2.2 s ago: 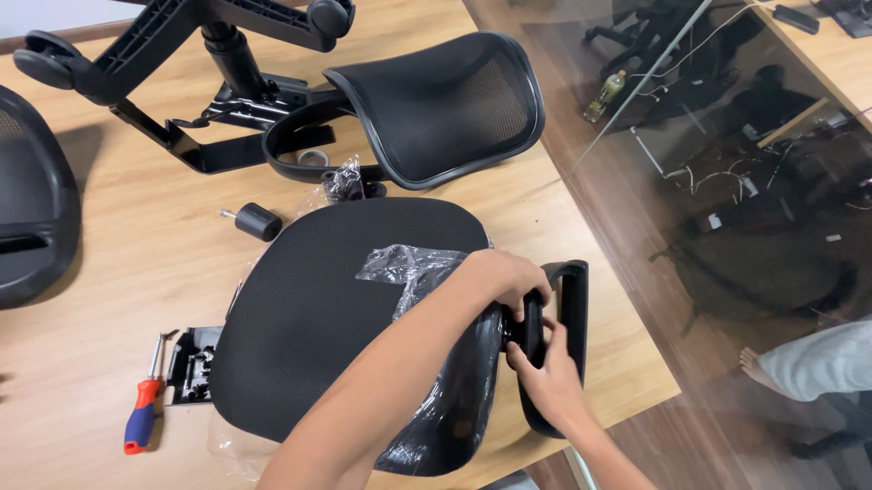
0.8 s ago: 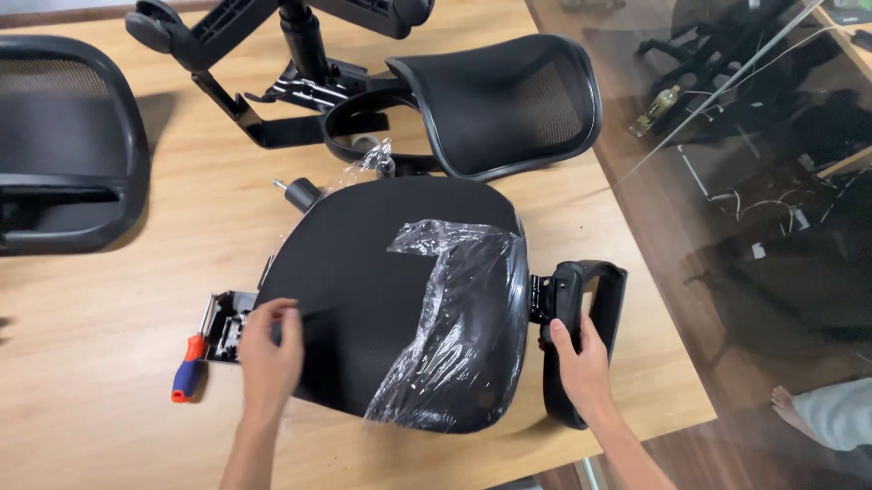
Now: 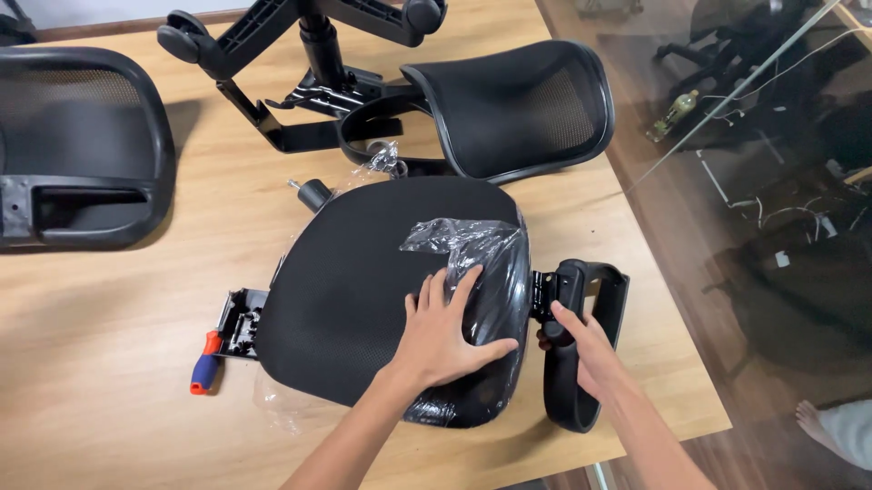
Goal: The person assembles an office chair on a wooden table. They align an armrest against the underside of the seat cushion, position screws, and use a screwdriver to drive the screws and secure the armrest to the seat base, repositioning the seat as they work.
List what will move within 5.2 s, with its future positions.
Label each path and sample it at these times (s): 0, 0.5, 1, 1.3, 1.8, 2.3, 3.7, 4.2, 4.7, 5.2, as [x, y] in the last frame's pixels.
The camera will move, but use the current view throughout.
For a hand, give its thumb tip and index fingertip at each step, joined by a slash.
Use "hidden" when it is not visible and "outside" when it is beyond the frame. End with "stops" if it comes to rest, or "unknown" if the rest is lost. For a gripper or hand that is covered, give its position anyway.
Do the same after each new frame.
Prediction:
black loop armrest: [586, 343] [552, 343] [547, 349] [559, 352] [564, 353] [567, 360] [563, 362] [574, 366] [584, 371] [589, 363]
left hand: [511, 351]/[472, 267] [535, 338]/[528, 269] [535, 345]/[524, 312] [542, 353]/[528, 313] [535, 349]/[534, 324] [529, 348]/[533, 325] [536, 336]/[525, 314] [537, 367]/[529, 321] [516, 357]/[538, 300] [529, 351]/[544, 293]
right hand: [556, 305]/[549, 312] [550, 317]/[536, 319] [581, 303]/[531, 317] [578, 295]/[534, 308] [565, 301]/[531, 314] [556, 310]/[528, 320] [556, 311]/[535, 325] [553, 321]/[533, 331] [562, 329]/[529, 338] [550, 327]/[541, 331]

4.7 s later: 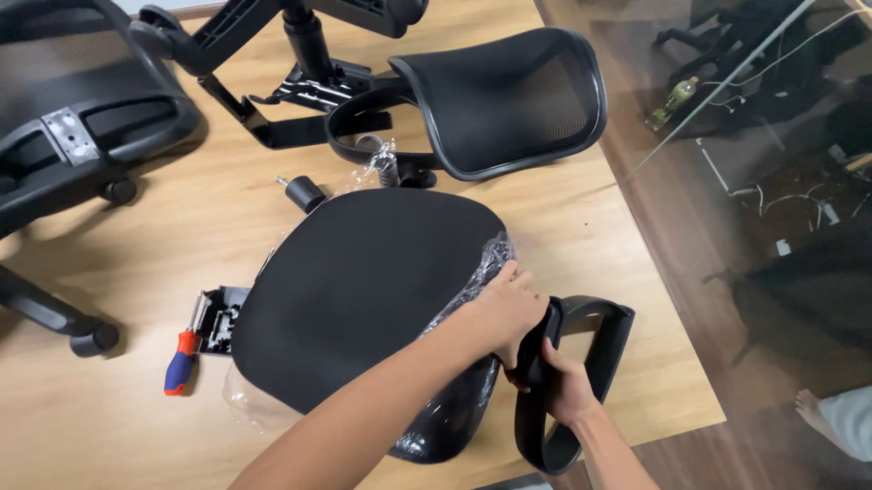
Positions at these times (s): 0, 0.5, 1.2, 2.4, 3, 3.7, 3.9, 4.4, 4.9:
black seat cushion with plastic wrap: [371, 320] [373, 316] [375, 310] [383, 310] [385, 310] [383, 311] [379, 336] stops
black loop armrest: [572, 378] [578, 369] [559, 342] [617, 342] [616, 340] [611, 331] [592, 319] [386, 272] [297, 298]
small black screw: hidden hidden hidden hidden hidden hidden [544, 277] [199, 333] [185, 443]
left hand: [501, 366]/[524, 306] [515, 359]/[530, 299] [504, 355]/[541, 276] [535, 349]/[549, 314] [548, 330]/[546, 327] [547, 325]/[550, 322] [531, 289]/[543, 285] [223, 327]/[221, 319] [185, 441]/[191, 432]
right hand: [548, 336]/[515, 345] [537, 333]/[529, 336] [548, 351]/[533, 326] [604, 325]/[582, 318] [607, 319]/[592, 320] [606, 307]/[589, 311] [586, 295]/[571, 302] [334, 362]/[349, 328] [251, 413]/[274, 373]

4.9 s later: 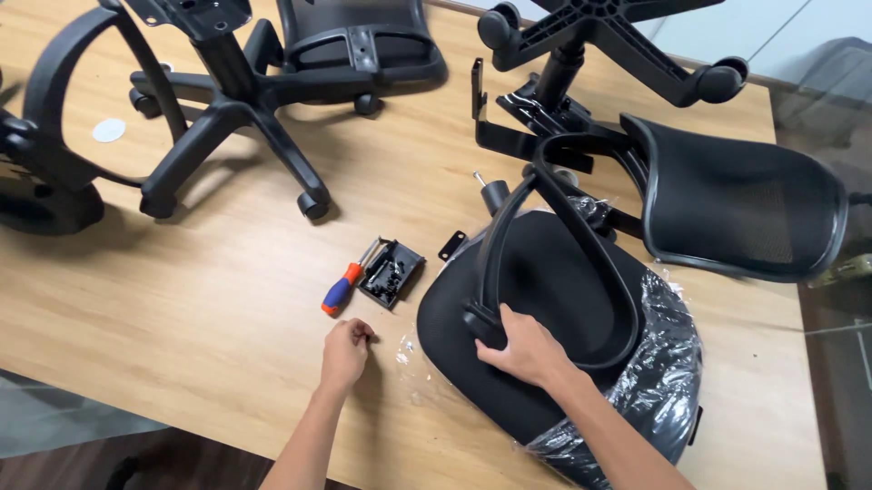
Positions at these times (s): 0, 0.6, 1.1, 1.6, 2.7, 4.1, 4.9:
black seat cushion with plastic wrap: [556, 347] [556, 347] [559, 347] [580, 356] [599, 376] [608, 390] [620, 391]
black loop armrest: [556, 272] [560, 275] [569, 282] [623, 292] [642, 307] [603, 301] [453, 279]
left hand: [360, 337]/[368, 332] [409, 301]/[410, 296] [479, 300]/[445, 273] [495, 323]/[464, 300] [462, 313]/[461, 318] [464, 348]/[473, 346] [412, 277]/[452, 270]
right hand: [477, 346]/[497, 323] [475, 338]/[503, 320] [485, 350]/[515, 336] [527, 342]/[546, 318] [549, 360]/[578, 349] [511, 360]/[546, 346] [422, 343]/[430, 333]

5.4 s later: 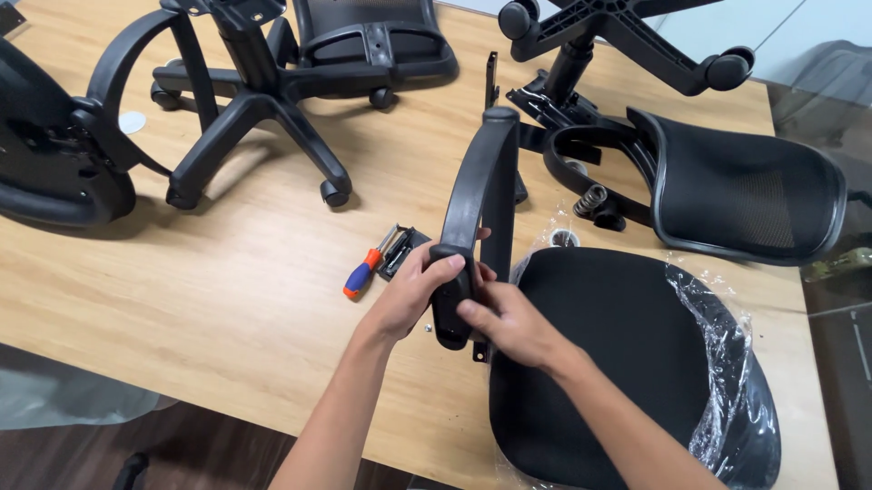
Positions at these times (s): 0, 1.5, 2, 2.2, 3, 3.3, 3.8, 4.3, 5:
black seat cushion with plastic wrap: [631, 370] [631, 370] [631, 370] [631, 370] [631, 370] [631, 370] [637, 382] [624, 378] [660, 371]
black loop armrest: [474, 234] [516, 327] [509, 331] [505, 331] [511, 312] [481, 301] [409, 290] [408, 273] [454, 294]
left hand: [461, 262]/[482, 257] [485, 326]/[484, 310] [489, 342]/[488, 311] [486, 342]/[488, 308] [507, 318]/[481, 309] [440, 286]/[418, 275] [381, 261]/[361, 250] [401, 269]/[389, 252] [444, 264]/[436, 260]
right hand: [461, 307]/[453, 292] [530, 257]/[519, 267] [512, 270]/[508, 274] [507, 273]/[505, 283] [530, 258]/[511, 259] [543, 250]/[521, 262] [475, 359]/[490, 315] [481, 361]/[491, 329] [554, 314]/[572, 279]

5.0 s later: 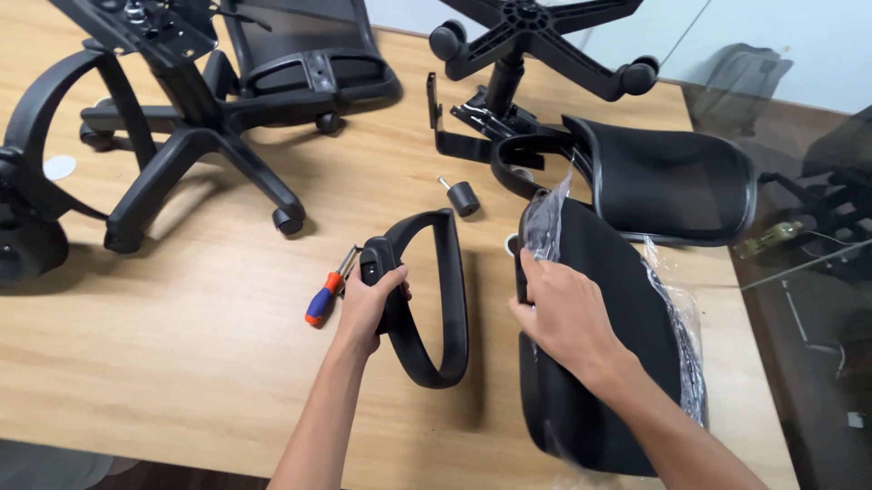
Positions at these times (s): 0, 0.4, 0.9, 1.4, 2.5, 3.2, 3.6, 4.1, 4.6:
black seat cushion with plastic wrap: [609, 340] [663, 329] [697, 291] [674, 306] [545, 357] [532, 359] stops
black loop armrest: [420, 297] [434, 315] [445, 272] [430, 240] [754, 293] [766, 377] [741, 370] [707, 369] [691, 376]
left hand: [407, 269]/[399, 266] [423, 279]/[413, 274] [416, 252]/[407, 249] [388, 221]/[384, 219] [703, 280]/[682, 262] [756, 332]/[736, 333] [720, 333]/[708, 334] [537, 322]/[544, 326] [345, 351]/[333, 337]
right hand: [513, 302]/[526, 269] [627, 233]/[635, 211] [864, 231]/[865, 207] [847, 274]/[836, 259] [681, 411]/[669, 392] [758, 356]/[748, 336] [716, 360]/[723, 336] [648, 351]/[664, 335] [631, 352]/[669, 342]

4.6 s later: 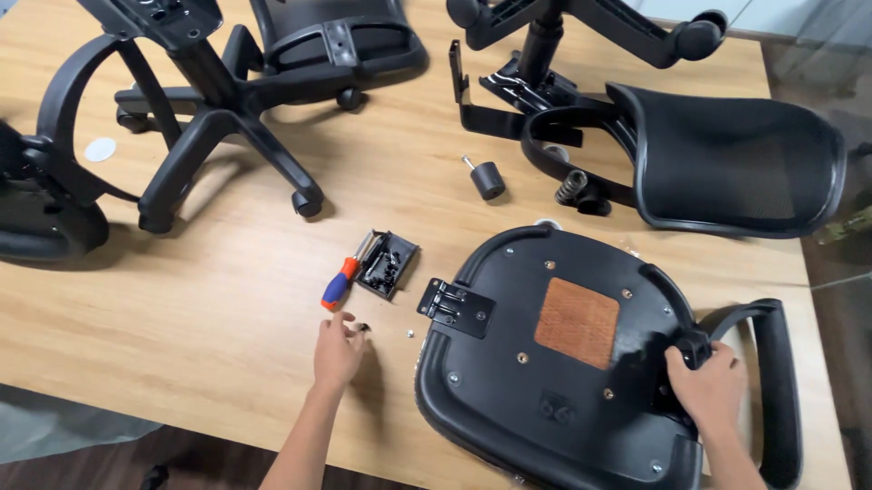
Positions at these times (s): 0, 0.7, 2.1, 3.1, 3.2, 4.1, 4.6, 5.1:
black loop armrest: [743, 388] [748, 383] [808, 415] [708, 381] [708, 381] [738, 372] [782, 385] [802, 384]
blue and orange screwdriver: [345, 278] [345, 278] [345, 278] [345, 278] [334, 273] [557, 295] [645, 362] [675, 381]
small black screw: [362, 327] [489, 281] [664, 351] [460, 307] [461, 307] [674, 356] [727, 381] [728, 395]
left hand: [362, 333]/[351, 318] [484, 282]/[485, 274] [661, 355]/[664, 350] [404, 291]/[398, 274] [364, 281]/[355, 261] [563, 311]/[556, 307] [669, 376]/[658, 362] [727, 380]/[720, 387]
right hand: [673, 353]/[722, 344] [681, 366]/[723, 355] [708, 389]/[743, 361] [466, 309]/[460, 304] [468, 312]/[463, 306] [664, 364]/[678, 357] [716, 384]/[732, 384] [721, 401]/[734, 393]

